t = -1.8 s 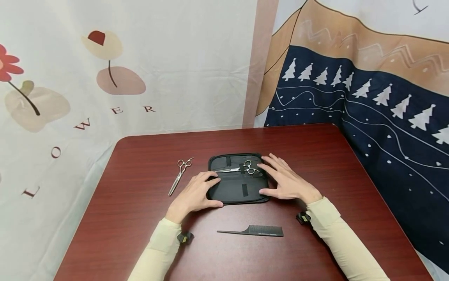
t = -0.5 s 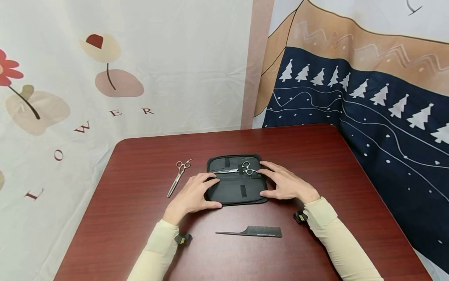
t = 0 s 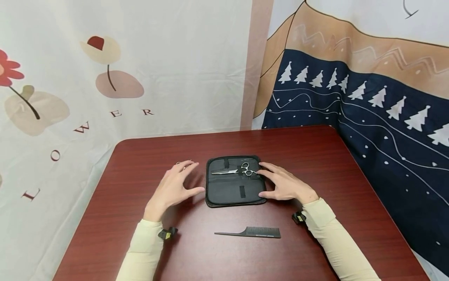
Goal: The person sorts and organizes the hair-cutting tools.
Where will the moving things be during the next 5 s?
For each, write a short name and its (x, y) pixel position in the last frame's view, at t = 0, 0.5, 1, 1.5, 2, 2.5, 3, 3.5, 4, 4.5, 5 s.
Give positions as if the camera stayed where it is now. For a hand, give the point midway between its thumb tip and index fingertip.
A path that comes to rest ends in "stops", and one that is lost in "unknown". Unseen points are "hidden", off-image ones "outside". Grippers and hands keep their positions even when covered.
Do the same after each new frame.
silver thinning scissors: (178, 177) (178, 177) (178, 177) (177, 177) (178, 176) (178, 176) (178, 175) (179, 177) (184, 175) (193, 170) (204, 167)
left hand: (194, 177) (175, 175) (172, 179) (173, 179) (172, 178) (171, 177) (171, 177) (171, 178) (177, 176) (186, 172) (196, 170)

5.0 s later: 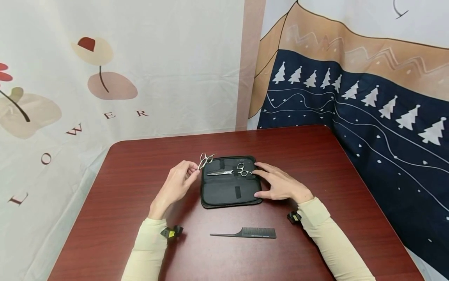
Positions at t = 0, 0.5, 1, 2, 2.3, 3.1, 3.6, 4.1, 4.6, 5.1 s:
silver thinning scissors: (199, 169) (210, 164) (214, 161) (211, 156) (209, 155) (216, 158) (216, 159) (217, 160) (218, 161) (220, 162)
left hand: (191, 172) (201, 169) (206, 167) (207, 161) (205, 158) (211, 161) stops
right hand: (248, 184) (248, 180) (247, 175) (225, 161) (216, 170) (216, 174) (218, 174) (218, 173) stops

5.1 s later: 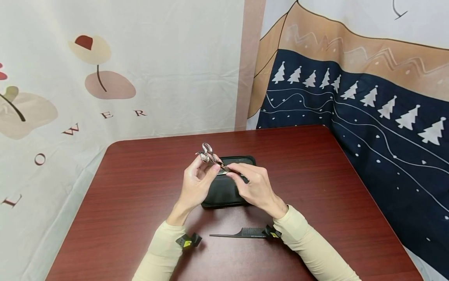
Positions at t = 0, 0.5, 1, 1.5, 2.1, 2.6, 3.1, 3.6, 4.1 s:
left hand: (212, 164) (212, 164) (203, 158) (204, 161) (205, 166) (204, 168) (203, 172) (202, 174) (202, 176)
right hand: (221, 171) (225, 167) (231, 163) (232, 164) (234, 165) (233, 166) (231, 165) stops

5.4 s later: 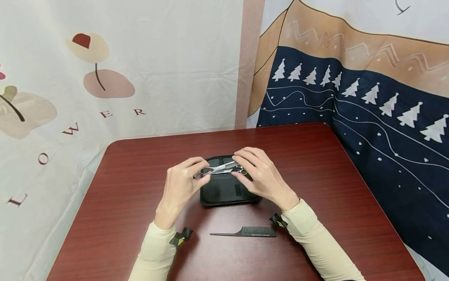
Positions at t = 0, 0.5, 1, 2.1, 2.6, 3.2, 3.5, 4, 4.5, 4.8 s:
silver thinning scissors: (217, 168) (215, 166) (211, 166) (206, 165) (203, 167) (198, 168) (198, 168) (199, 167) (202, 165) (205, 165)
left hand: (202, 170) (197, 169) (195, 169) (193, 171) (189, 171) (184, 173) (182, 172) (185, 169) (192, 167) (195, 164)
right hand: (227, 166) (235, 162) (244, 170) (248, 181) stops

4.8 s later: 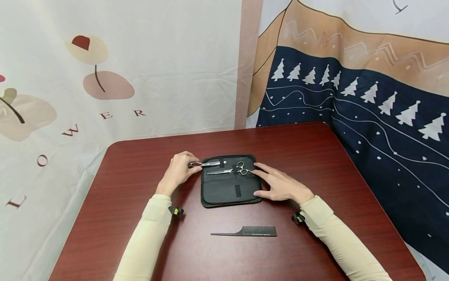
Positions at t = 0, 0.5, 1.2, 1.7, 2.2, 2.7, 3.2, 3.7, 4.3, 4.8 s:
silver thinning scissors: (206, 165) (207, 164) (212, 164) (216, 163) (218, 162) (221, 162) stops
left hand: (195, 164) (196, 164) (200, 165) (204, 164) (208, 164) (211, 164) (210, 163) (212, 163) (212, 163) (206, 164)

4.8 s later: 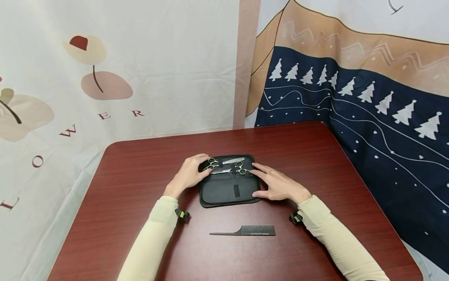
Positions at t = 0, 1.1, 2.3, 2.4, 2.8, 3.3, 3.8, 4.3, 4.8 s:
left hand: (204, 164) (196, 171) (207, 165) (208, 165) (209, 165) (212, 165) (211, 163) (204, 172) (204, 188)

